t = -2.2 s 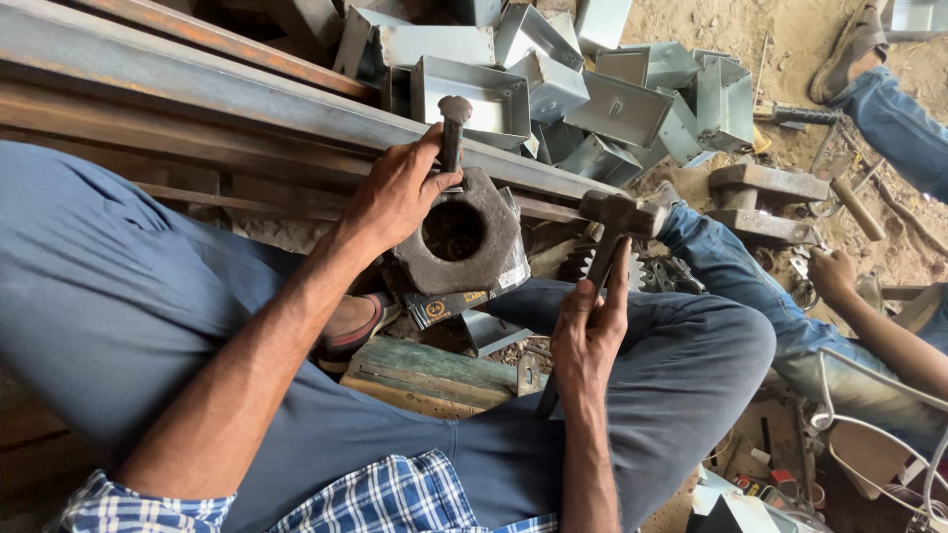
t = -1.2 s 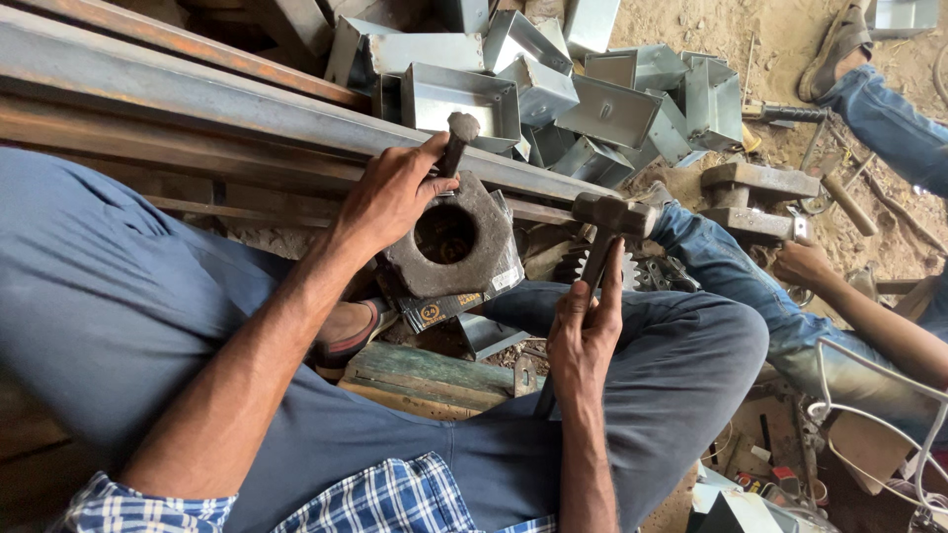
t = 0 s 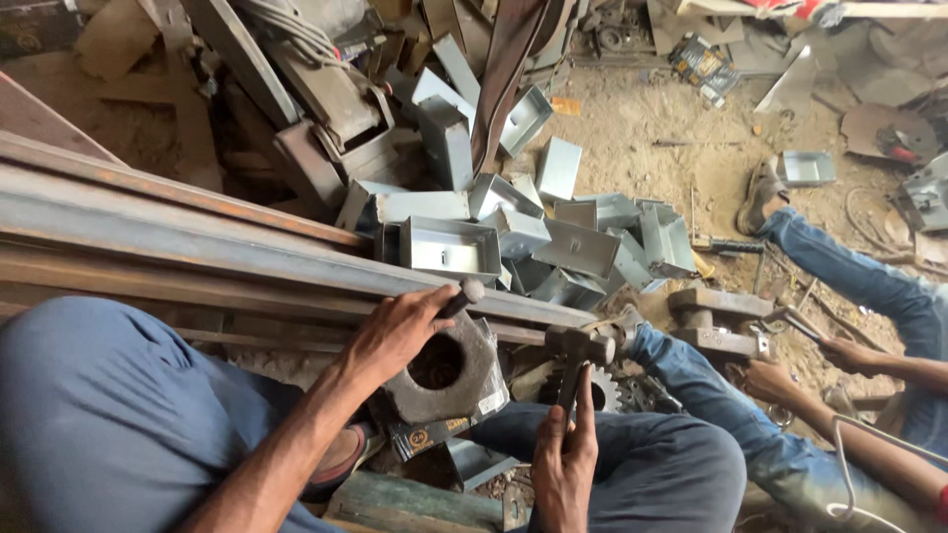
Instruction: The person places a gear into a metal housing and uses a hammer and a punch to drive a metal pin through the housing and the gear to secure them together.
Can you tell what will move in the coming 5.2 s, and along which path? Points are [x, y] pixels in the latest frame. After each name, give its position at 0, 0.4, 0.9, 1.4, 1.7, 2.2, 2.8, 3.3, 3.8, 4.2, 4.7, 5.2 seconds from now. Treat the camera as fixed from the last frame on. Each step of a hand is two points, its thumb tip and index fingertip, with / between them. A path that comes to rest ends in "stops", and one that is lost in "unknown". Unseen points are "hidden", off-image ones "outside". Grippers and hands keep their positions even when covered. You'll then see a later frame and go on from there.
steel punch with mushroomed head: [456, 303] [461, 307] [464, 317] [448, 303] [443, 276] [444, 279] [447, 280] [453, 290] [456, 322] [451, 321] stops
metal-handled hammer: hidden hidden hidden [564, 394] [570, 389] [569, 387] [568, 386] [567, 386] [548, 397] [509, 387] [518, 414] [522, 393]
left hand: [448, 321]/[462, 280] [454, 322]/[463, 293] [450, 324]/[462, 305] [455, 318]/[452, 292] [452, 303]/[441, 277] [453, 304]/[441, 284] [453, 306]/[444, 285] [452, 311]/[452, 285] [449, 337]/[456, 311] [452, 336]/[454, 309] [452, 333]/[450, 307] [448, 331]/[442, 311]

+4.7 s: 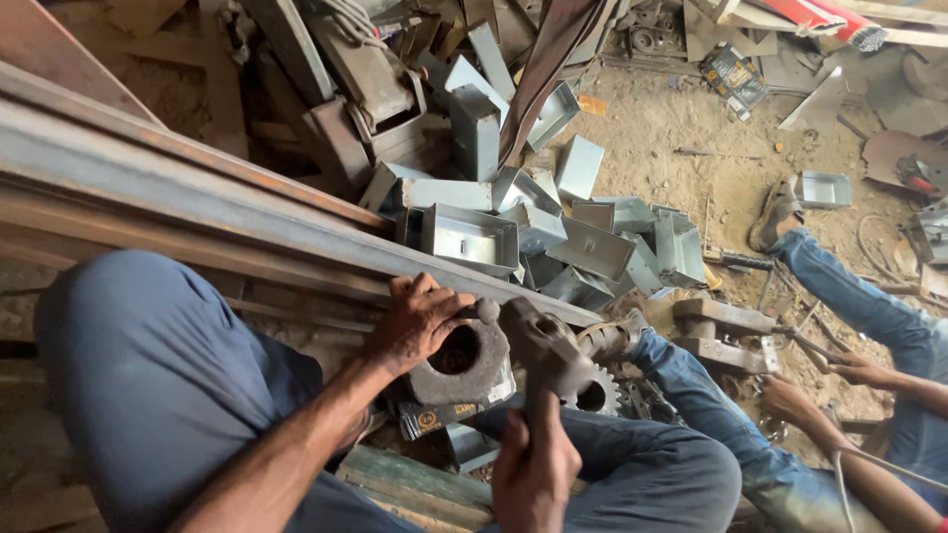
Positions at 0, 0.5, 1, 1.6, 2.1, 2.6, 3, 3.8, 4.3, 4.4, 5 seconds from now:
steel punch with mushroomed head: [471, 311] [467, 308] [463, 292] [456, 269] [470, 283] [469, 280] [473, 286] [565, 397] [558, 408] [553, 409] [549, 402]
metal-handled hammer: [541, 412] [545, 393] [528, 392] [474, 401] [470, 401] [461, 405] [460, 413] stops
left hand: [471, 326]/[472, 300] [468, 323]/[464, 302] [467, 312]/[459, 289] [474, 293]/[466, 276] [478, 314]/[461, 295] [476, 310]/[456, 277] [480, 315]/[463, 291] [489, 319]/[474, 304] [452, 304]/[460, 293] [450, 310]/[458, 298] [472, 314]/[458, 306]
right hand: [515, 404]/[540, 355] [529, 406]/[563, 359] [511, 394]/[542, 346] [468, 440]/[484, 370] [469, 426]/[486, 371] [456, 428]/[473, 365] [469, 407]/[484, 357] [577, 392]/[558, 385] [546, 426]/[565, 388] [545, 427]/[565, 387] [545, 420]/[557, 382]

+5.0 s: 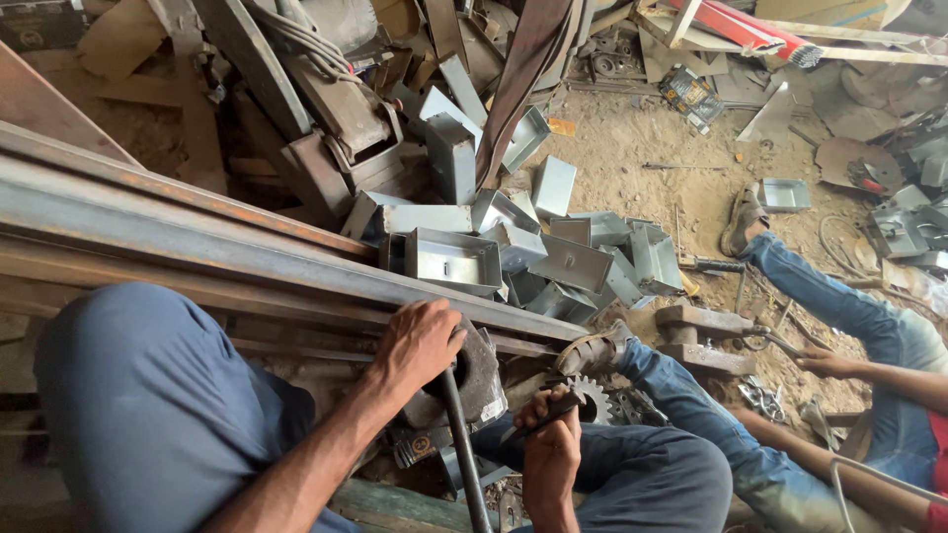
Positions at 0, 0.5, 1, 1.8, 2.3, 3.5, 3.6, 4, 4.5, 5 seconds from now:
steel punch with mushroomed head: [545, 416] [545, 417] [546, 417] [544, 416] [544, 421] [521, 387] [505, 346] [449, 303] [434, 276] [456, 283]
metal-handled hammer: [458, 428] [458, 428] [458, 428] [458, 428] [458, 428] [458, 428] [458, 428] [467, 432] [484, 412] [539, 386]
left hand: [464, 334]/[450, 327] [462, 336]/[447, 328] [442, 317]/[447, 316] [441, 319]/[445, 321] [444, 325]/[443, 325] [519, 388]/[526, 383] [517, 365]/[516, 348] [464, 310]/[456, 294] [451, 286]/[439, 258] [473, 295]/[453, 266]
right hand: [543, 434]/[552, 395] [544, 431]/[552, 398] [547, 429]/[551, 399] [547, 413]/[550, 399] [547, 412]/[548, 394] [537, 408]/[565, 374] [537, 398]/[532, 370] [456, 447]/[465, 398] [479, 436]/[488, 388] [532, 403]/[555, 364]

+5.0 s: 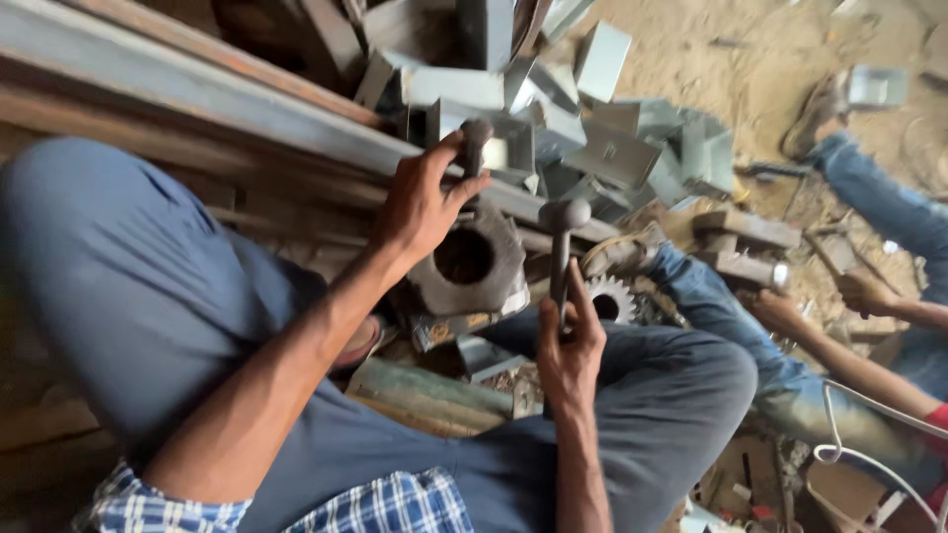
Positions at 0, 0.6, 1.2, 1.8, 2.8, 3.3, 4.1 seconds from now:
steel punch with mushroomed head: [471, 163] [471, 166] [473, 168] [473, 210] [474, 206] [437, 173] [437, 174]
metal-handled hammer: [558, 280] [563, 267] [564, 266] [567, 267] [527, 263] [584, 287] [581, 294]
left hand: [489, 178]/[469, 142] [487, 189]/[471, 170] [489, 189]/[474, 162] [480, 216]/[476, 191] [477, 217]/[476, 196] [451, 179]/[443, 159] [452, 182]/[447, 157]
right hand: [545, 301]/[575, 263] [541, 290]/[575, 252] [542, 289]/[576, 252] [543, 302]/[578, 258] [517, 313]/[542, 251] [568, 323]/[613, 279] [567, 322]/[608, 278]

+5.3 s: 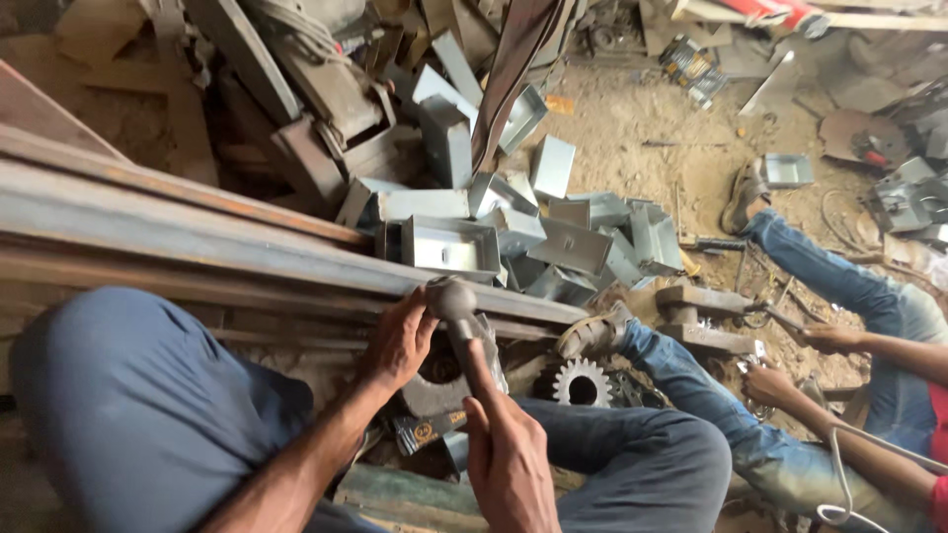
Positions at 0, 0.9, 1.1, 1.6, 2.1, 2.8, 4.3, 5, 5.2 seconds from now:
steel punch with mushroomed head: [432, 301] [433, 305] [428, 310] [431, 306] [435, 300] [429, 285] [449, 309] [454, 321] [453, 323]
metal-handled hammer: [472, 363] [486, 356] [471, 364] [473, 358] [504, 366] [536, 380] [547, 381] [539, 398] [516, 390]
left hand: [441, 305]/[439, 289] [441, 309]/[435, 293] [439, 314]/[440, 288] [440, 308]/[440, 285] [439, 309]/[441, 288] [445, 298]/[436, 285] [460, 321]/[463, 297] [457, 334]/[457, 309] [454, 332]/[456, 308]
right hand: [470, 400]/[481, 335] [483, 400]/[497, 333] [467, 402]/[482, 335] [469, 398]/[481, 333] [499, 407]/[520, 349] [531, 407]/[551, 361] [536, 408]/[559, 363] [524, 424]/[558, 379] [508, 419]/[530, 368]

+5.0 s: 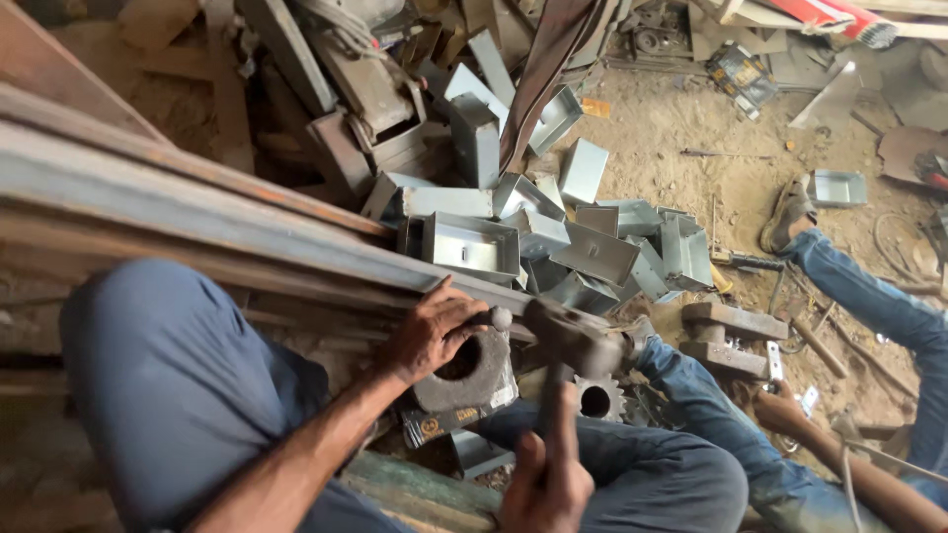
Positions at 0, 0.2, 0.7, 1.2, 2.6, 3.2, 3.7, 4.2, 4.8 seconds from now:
steel punch with mushroomed head: [478, 318] [477, 320] [475, 313] [459, 283] [447, 266] [458, 254] [462, 260] [464, 261] [467, 271]
metal-handled hammer: [554, 403] [533, 392] [570, 411] [580, 381] [568, 369] [576, 371] stops
left hand: [481, 331]/[482, 307] [478, 329]/[481, 305] [478, 326]/[479, 303] [468, 297]/[462, 286] [455, 278]/[450, 264] [467, 273]/[456, 263] [473, 278]/[463, 263] [473, 279]/[464, 261] [477, 285]/[474, 267]
right hand: [537, 427]/[575, 385] [523, 421]/[550, 371] [548, 435]/[594, 393] [562, 419]/[608, 366] [557, 396]/[587, 357] stops

